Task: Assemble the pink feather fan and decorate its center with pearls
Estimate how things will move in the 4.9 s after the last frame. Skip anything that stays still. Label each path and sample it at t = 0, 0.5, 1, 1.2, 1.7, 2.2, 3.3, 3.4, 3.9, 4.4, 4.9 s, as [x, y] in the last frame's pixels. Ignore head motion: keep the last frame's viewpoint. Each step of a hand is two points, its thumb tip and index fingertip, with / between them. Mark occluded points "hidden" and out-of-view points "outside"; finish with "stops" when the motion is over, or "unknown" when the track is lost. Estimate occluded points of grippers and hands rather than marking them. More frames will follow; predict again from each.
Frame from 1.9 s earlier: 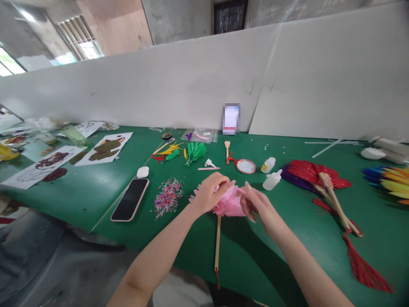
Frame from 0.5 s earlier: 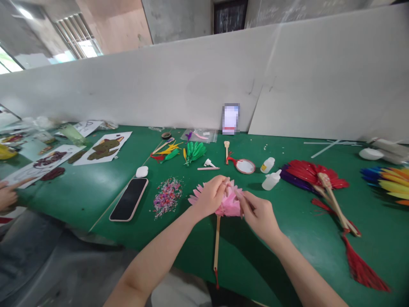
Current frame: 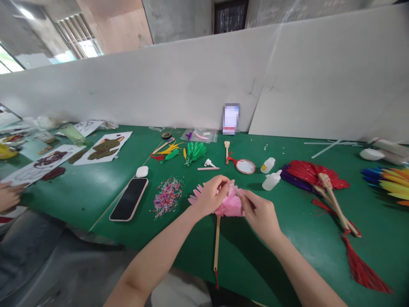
left hand: [231, 183]/[231, 188] [227, 178]/[231, 188] [226, 177]/[229, 187] [225, 177]/[228, 187] [224, 175]/[227, 184] [229, 177]/[226, 183] [230, 180]/[228, 187] [229, 179]/[227, 187] [222, 174]/[222, 182] [212, 198]/[214, 199] [216, 220]/[218, 228]
right hand: [240, 195]/[238, 202] [242, 195]/[236, 192] [241, 196]/[234, 194] [240, 196]/[234, 195] [239, 192]/[234, 201] [238, 190]/[237, 204] [238, 190]/[236, 203] [237, 191]/[235, 203] [243, 185]/[243, 198] [243, 192]/[233, 186] [238, 191]/[234, 213]

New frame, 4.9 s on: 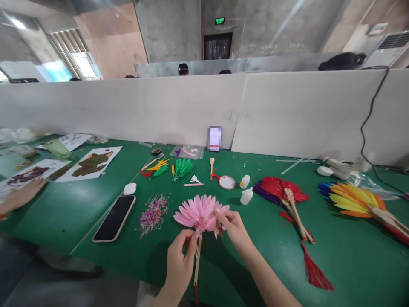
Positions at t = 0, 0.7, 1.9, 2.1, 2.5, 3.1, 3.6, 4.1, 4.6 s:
left hand: [196, 235]/[198, 243] [158, 220]/[159, 213] [194, 242]/[195, 220] [194, 243]/[196, 220] [199, 244]/[200, 221] [206, 240]/[206, 219] [207, 240]/[207, 220] [195, 232]/[195, 213] [185, 230]/[186, 212]
right hand: [215, 209]/[213, 228] [229, 200]/[228, 201] [213, 207]/[214, 204] [213, 209]/[215, 201] [221, 206]/[226, 196] [238, 218]/[237, 213] [239, 218]/[238, 213] [215, 237]/[209, 218] [195, 249]/[196, 221]

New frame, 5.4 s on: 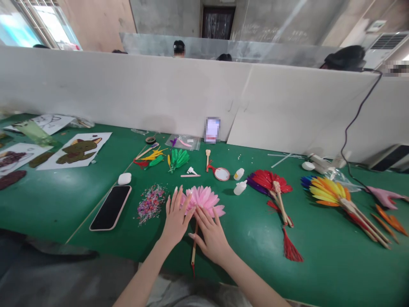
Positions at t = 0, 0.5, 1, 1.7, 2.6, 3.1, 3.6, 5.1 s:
pink feather fan with wooden handle and red tassel: [199, 207] [198, 207] [198, 209] [213, 204] [211, 207] [206, 207] stops
yellow feather: [169, 159] [169, 159] [169, 159] [169, 159] [169, 159] [169, 159] [169, 159] [186, 187]
left hand: [190, 208]/[191, 194] [182, 214]/[180, 200] [197, 233]/[199, 219] [203, 232]/[205, 230] [204, 233]/[205, 229] [205, 233]/[204, 226] [165, 183]/[167, 184] [188, 193]/[186, 188]
right hand: [192, 234]/[192, 211] [196, 230]/[195, 209] [226, 229]/[222, 237] [211, 235]/[201, 221] [208, 227]/[198, 225] [214, 226]/[212, 229] [201, 227]/[201, 208] [195, 210]/[191, 211]

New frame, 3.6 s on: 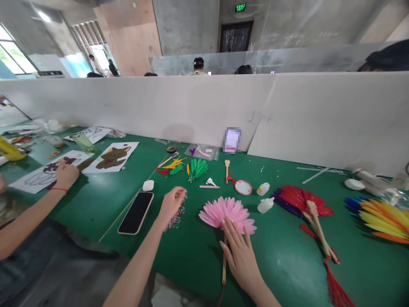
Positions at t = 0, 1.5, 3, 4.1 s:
yellow feather: [189, 170] [208, 204] [214, 195] [215, 201]
left hand: [186, 192]/[188, 193] [211, 206]/[209, 200] [220, 195]/[214, 203] [219, 197]/[213, 200]
right hand: [222, 243]/[222, 222] [218, 225]/[212, 225] [224, 213]/[221, 219] [228, 214]/[225, 220]

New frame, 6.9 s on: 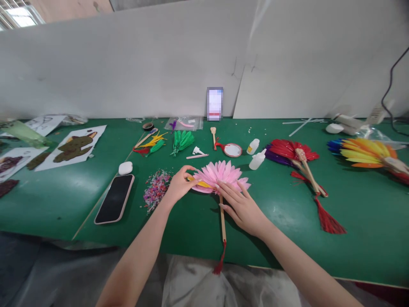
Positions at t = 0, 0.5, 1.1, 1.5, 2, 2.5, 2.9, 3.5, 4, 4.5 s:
left hand: [202, 180]/[196, 172] [188, 167]/[187, 170] [223, 198]/[226, 177] [229, 209]/[231, 184] unknown
right hand: [222, 206]/[215, 187] [223, 205]/[216, 186] [250, 185]/[246, 168] [258, 184]/[254, 165] [255, 182]/[249, 168] [247, 178]/[244, 173] [246, 175]/[242, 171] [251, 171]/[247, 166] [249, 179]/[240, 174] [267, 171]/[256, 176]

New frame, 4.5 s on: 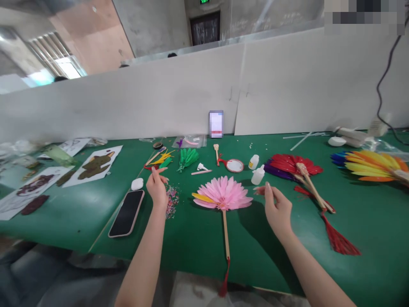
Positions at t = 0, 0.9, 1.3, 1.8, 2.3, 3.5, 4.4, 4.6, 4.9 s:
left hand: [154, 168]/[165, 170] [191, 169]/[195, 175] [196, 173]/[197, 179] [204, 176]/[206, 176] [215, 183]/[215, 178] [219, 183]/[209, 187] stops
right hand: [266, 186]/[257, 190] [263, 187]/[255, 193] [256, 189]/[251, 192] [230, 210]/[225, 199] [213, 245]/[201, 228] [213, 247]/[202, 229] stops

